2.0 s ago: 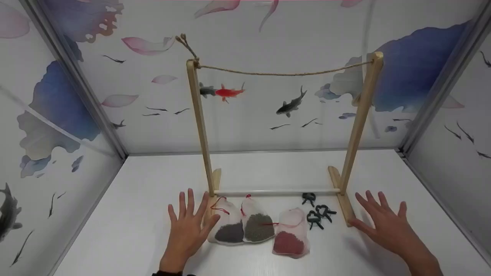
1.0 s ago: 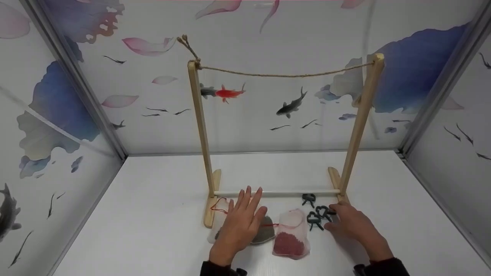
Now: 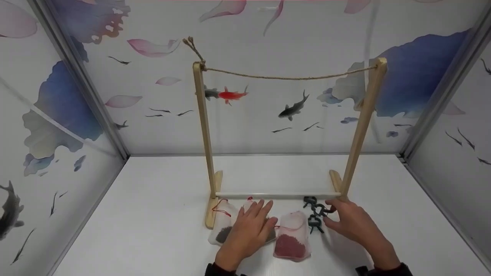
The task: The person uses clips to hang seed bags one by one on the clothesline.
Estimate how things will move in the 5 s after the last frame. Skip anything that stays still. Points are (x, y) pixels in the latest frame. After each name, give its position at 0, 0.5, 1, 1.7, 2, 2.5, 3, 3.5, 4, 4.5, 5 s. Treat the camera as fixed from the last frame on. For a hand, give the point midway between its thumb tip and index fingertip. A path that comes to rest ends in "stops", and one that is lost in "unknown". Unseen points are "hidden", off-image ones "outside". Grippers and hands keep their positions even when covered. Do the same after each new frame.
dark green clip: (321, 209) (303, 223) (294, 231) (288, 222) (290, 220) (291, 221) (294, 225) (296, 224) (310, 211) (316, 208) (316, 208)
left hand: (277, 211) (291, 220) (298, 230) (294, 223) (294, 222) (297, 223) (298, 227) (300, 226) (290, 223) (285, 222) (286, 231)
right hand: (328, 213) (311, 226) (303, 232) (302, 221) (303, 220) (304, 220) (304, 222) (305, 222) (318, 210) (325, 205) (325, 204)

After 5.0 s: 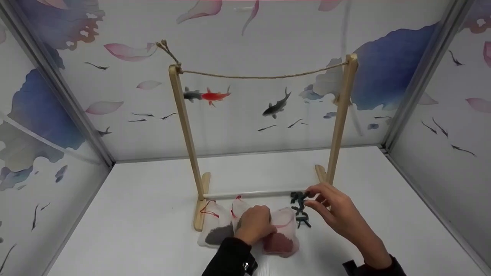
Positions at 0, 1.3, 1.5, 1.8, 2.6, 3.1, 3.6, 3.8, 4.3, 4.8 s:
mesh bag of red seeds: (282, 233) (284, 233) (284, 229) (284, 220) (283, 154) (284, 124) (282, 107) (286, 104) (285, 101) (293, 103)
dark green clip: (299, 202) (300, 202) (302, 202) (303, 198) (316, 148) (312, 85) (308, 72) (306, 72) (306, 76) (308, 78)
left hand: (274, 228) (275, 228) (277, 225) (280, 215) (281, 152) (281, 116) (278, 100) (281, 95) (283, 91) (294, 92)
right hand: (308, 199) (309, 201) (311, 200) (314, 197) (328, 153) (324, 88) (318, 69) (316, 69) (315, 72) (314, 74)

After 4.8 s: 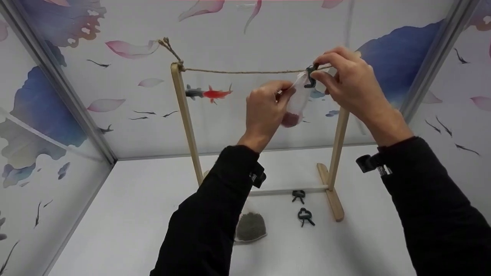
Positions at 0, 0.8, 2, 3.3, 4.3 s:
mesh bag of red seeds: (296, 101) (299, 108) (299, 113) stops
dark green clip: (305, 217) (305, 217) (305, 217) (305, 217) (295, 218)
left hand: (297, 90) (297, 102) (275, 172) (281, 216) (277, 219)
right hand: (317, 72) (312, 87) (315, 172) (306, 211) (301, 223)

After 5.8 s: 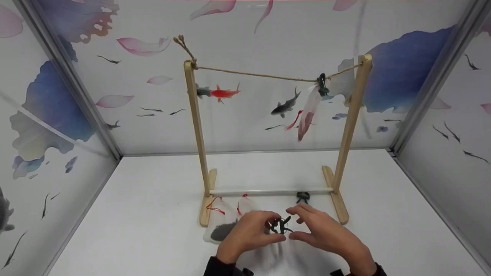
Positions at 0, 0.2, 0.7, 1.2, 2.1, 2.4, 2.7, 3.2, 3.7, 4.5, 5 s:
mesh bag of green seeds: (246, 207) (246, 207) (246, 207) (246, 207) (246, 207) (246, 207) (246, 207) (246, 207) (254, 221) stops
dark green clip: (280, 225) (279, 224) (279, 220) (279, 221) (279, 214) (281, 213) (284, 210) (289, 207) stops
left hand: (287, 227) (286, 226) (285, 222) (286, 222) (286, 215) (283, 213) (269, 204) (248, 206) stops
right hand: (291, 224) (291, 224) (290, 223) (289, 222) (289, 215) (291, 214) (293, 212) (296, 207) stops

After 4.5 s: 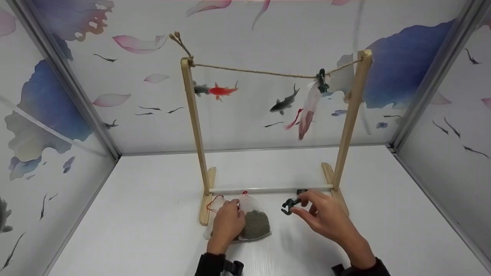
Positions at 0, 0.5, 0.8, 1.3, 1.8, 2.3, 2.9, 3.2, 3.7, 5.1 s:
mesh bag of green seeds: (254, 219) (255, 218) (256, 219) (256, 218) (256, 218) (256, 218) (258, 202) (262, 180) (264, 134) (276, 117)
dark green clip: (290, 206) (289, 206) (288, 206) (289, 205) (289, 206) (290, 206) (300, 191) (300, 170) (295, 113) (290, 83)
left hand: (245, 206) (247, 207) (250, 208) (250, 209) (252, 208) (254, 207) (262, 193) (264, 167) (267, 119) (279, 93)
right hand: (297, 206) (296, 208) (296, 209) (297, 208) (297, 209) (298, 209) (310, 196) (312, 176) (309, 115) (299, 79)

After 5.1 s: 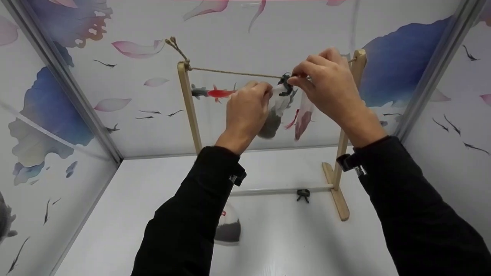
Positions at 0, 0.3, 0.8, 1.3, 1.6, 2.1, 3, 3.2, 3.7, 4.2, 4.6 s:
dark green clip: (303, 195) (303, 195) (303, 195) (303, 195) (303, 195) (303, 195) (303, 195) (303, 195) (300, 194) (295, 204) (293, 210)
left hand: (275, 94) (275, 96) (275, 101) (276, 105) (275, 106) (271, 115) (271, 151) (269, 163) (265, 191) (270, 201) (277, 210)
right hand: (294, 80) (290, 83) (287, 86) (288, 89) (292, 92) (311, 104) (312, 167) (308, 185) (309, 203) (308, 215) (308, 215)

